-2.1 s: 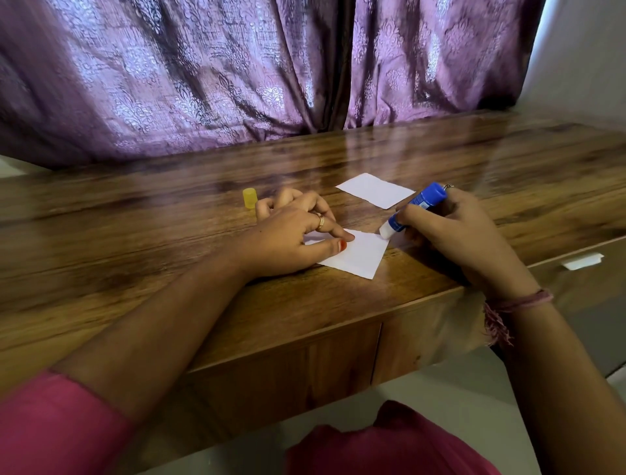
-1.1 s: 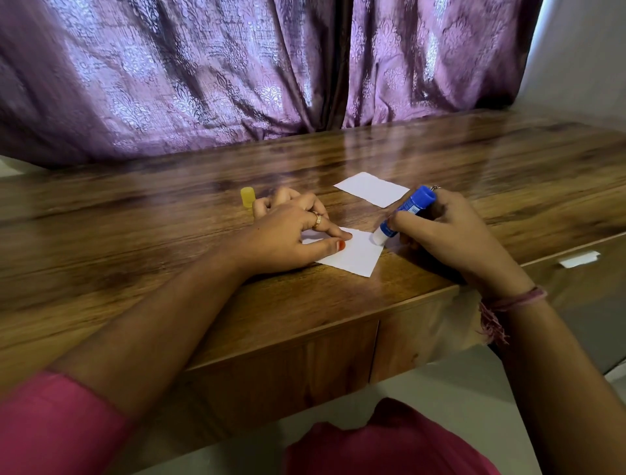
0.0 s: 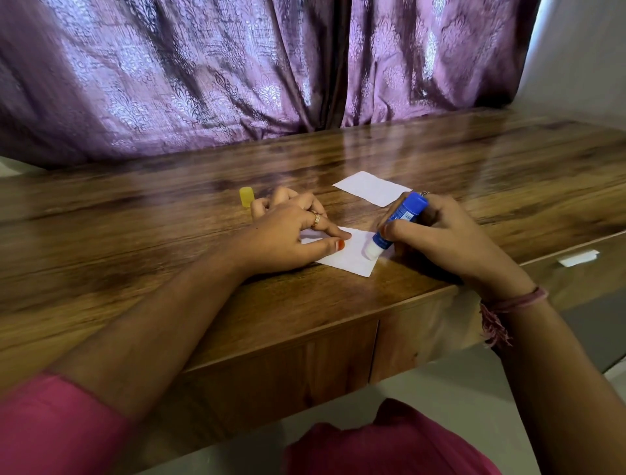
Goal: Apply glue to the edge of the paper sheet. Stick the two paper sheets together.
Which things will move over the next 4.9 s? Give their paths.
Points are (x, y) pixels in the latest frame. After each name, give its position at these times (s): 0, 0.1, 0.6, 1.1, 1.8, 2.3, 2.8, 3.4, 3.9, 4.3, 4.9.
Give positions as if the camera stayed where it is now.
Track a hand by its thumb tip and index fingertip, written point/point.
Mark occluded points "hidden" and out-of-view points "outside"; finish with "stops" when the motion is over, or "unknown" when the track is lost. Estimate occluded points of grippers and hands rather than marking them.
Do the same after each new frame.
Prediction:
blue glue stick: (396, 224) (395, 225) (394, 230) (392, 235) (391, 237) (399, 222) (413, 201) (403, 198) (319, 162) (279, 165) (277, 173)
left hand: (346, 242)/(352, 237) (346, 241)/(352, 237) (347, 242)/(352, 236) (348, 242)/(353, 237) (347, 243)/(355, 237) (346, 242)/(352, 237) (345, 234)/(351, 233) (291, 174)/(295, 179) (213, 167)/(217, 172) (219, 173)/(224, 180) (220, 172)/(224, 181)
right hand: (379, 228)/(388, 240) (377, 230)/(384, 240) (377, 236)/(380, 243) (377, 240)/(376, 245) (376, 242)/(375, 246) (385, 224)/(383, 233) (401, 198)/(406, 214) (394, 205)/(394, 191) (316, 181)/(314, 164) (282, 183)/(282, 169) (277, 198)/(272, 182)

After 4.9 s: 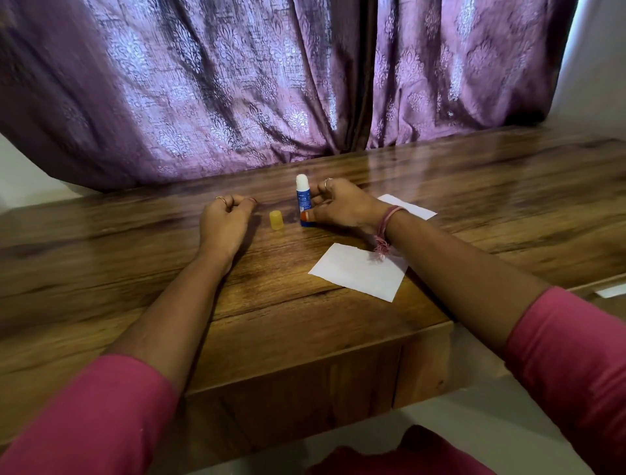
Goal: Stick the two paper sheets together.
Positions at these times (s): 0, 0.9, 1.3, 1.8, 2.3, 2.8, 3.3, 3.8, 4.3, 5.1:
white paper sheet: (407, 207) (397, 212) (409, 204) (396, 197) (356, 228) (353, 231) (371, 231) (375, 228) (362, 244) (310, 263)
left hand: (252, 197)/(255, 205) (253, 198)/(256, 209) (260, 200)/(264, 208) (311, 221)/(312, 203) (326, 228)/(333, 213) (333, 238)/(335, 205) (311, 233)/(334, 245) (329, 256)/(312, 263) (321, 240)/(331, 234) (319, 265)/(327, 253)
right hand: (304, 221)/(299, 206) (389, 215)/(426, 219) (400, 221)/(405, 209) (400, 198)/(390, 200) (375, 223)/(357, 220) (377, 218)/(371, 220) (398, 217)/(395, 213) (394, 217)/(395, 214) (384, 224)/(375, 225) (368, 241)/(365, 240)

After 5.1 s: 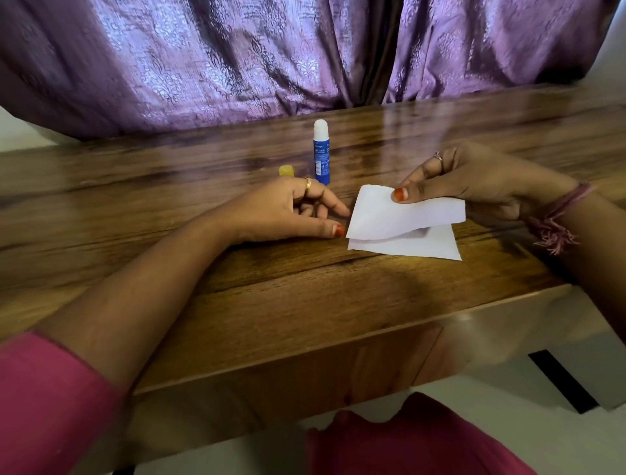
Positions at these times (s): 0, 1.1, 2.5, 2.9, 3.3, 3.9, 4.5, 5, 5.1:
white paper sheet: (403, 214) (405, 222) (403, 224) stops
left hand: (344, 229)/(351, 216) (349, 234)/(347, 223) (347, 228)/(349, 224) (351, 228)/(350, 225) (352, 233)/(350, 224) (352, 234)/(350, 224) (358, 238)/(351, 226) stops
right hand: (401, 202)/(395, 202) (399, 210)/(395, 208) (395, 210)/(391, 208) stops

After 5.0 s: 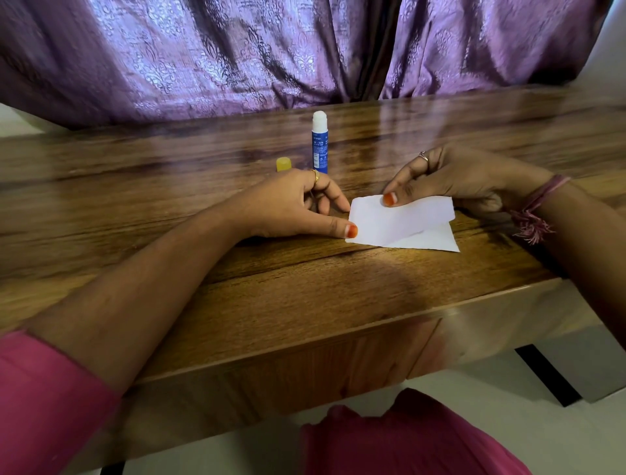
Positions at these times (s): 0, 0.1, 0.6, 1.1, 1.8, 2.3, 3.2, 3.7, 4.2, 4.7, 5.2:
white paper sheet: (399, 218) (399, 218) (399, 220) (398, 221) (401, 223) (401, 224) (402, 225) (403, 226) (403, 225) (404, 229) (403, 231)
left hand: (356, 232)/(350, 214) (357, 230)/(353, 209) (358, 229)/(356, 205) (357, 225)/(367, 203) (358, 226)/(366, 204) (358, 226)/(368, 204) (360, 229)/(365, 206) (361, 229)/(365, 205) (360, 229)/(362, 205) (358, 223)/(361, 212) (353, 230)/(359, 212)
right hand: (392, 206)/(385, 200) (391, 205)/(383, 200) (393, 205)/(380, 198) (391, 207)/(380, 200) (430, 215)/(413, 198) (433, 225)/(423, 202) (432, 225)/(424, 206) (436, 225)/(426, 208) (390, 215)/(386, 200) (355, 229)/(354, 212) (355, 237)/(358, 223)

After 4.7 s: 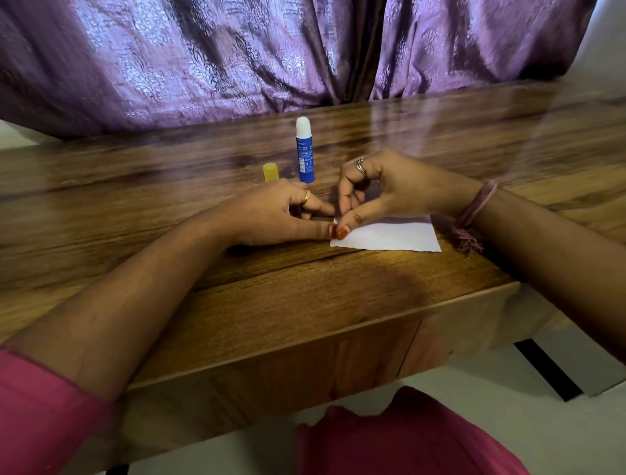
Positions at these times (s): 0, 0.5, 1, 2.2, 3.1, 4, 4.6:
white paper sheet: (385, 232) (385, 234) (383, 228) (389, 229) (386, 230) (389, 228) (410, 230)
left hand: (339, 228)/(346, 215) (335, 234)/(344, 215) (336, 233)/(351, 207) (328, 210)/(340, 189) (506, 296)/(441, 252) (496, 279)/(437, 254) (473, 283)/(439, 264)
right hand: (335, 234)/(337, 216) (336, 242)/(341, 227) (381, 245)/(385, 228) (460, 223)/(429, 226) (466, 240)/(436, 239) (465, 226)/(433, 222) (488, 258)/(456, 259)

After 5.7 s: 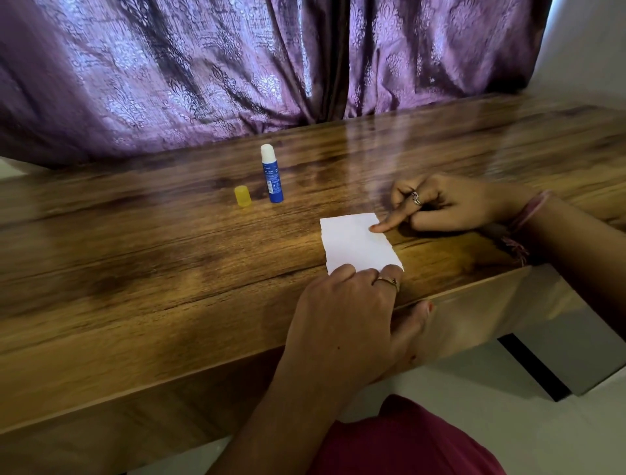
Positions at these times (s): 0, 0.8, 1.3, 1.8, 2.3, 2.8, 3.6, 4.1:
white paper sheet: (358, 243) (343, 237) (349, 249) (351, 252) (351, 252) (350, 253) (342, 253) (329, 227)
left hand: (437, 299)/(403, 282) (389, 271)/(349, 259) (389, 290)/(363, 270) (446, 287)/(394, 263) (447, 292)/(394, 268) (442, 300)/(394, 268) (405, 332)/(333, 236) (364, 295)/(312, 223)
right hand: (405, 225)/(376, 223) (407, 234)/(382, 234) (428, 252)/(394, 262) (434, 215)/(403, 228) (421, 206)/(389, 208) (409, 200)/(382, 194) (356, 267)/(331, 230) (345, 234)/(336, 204)

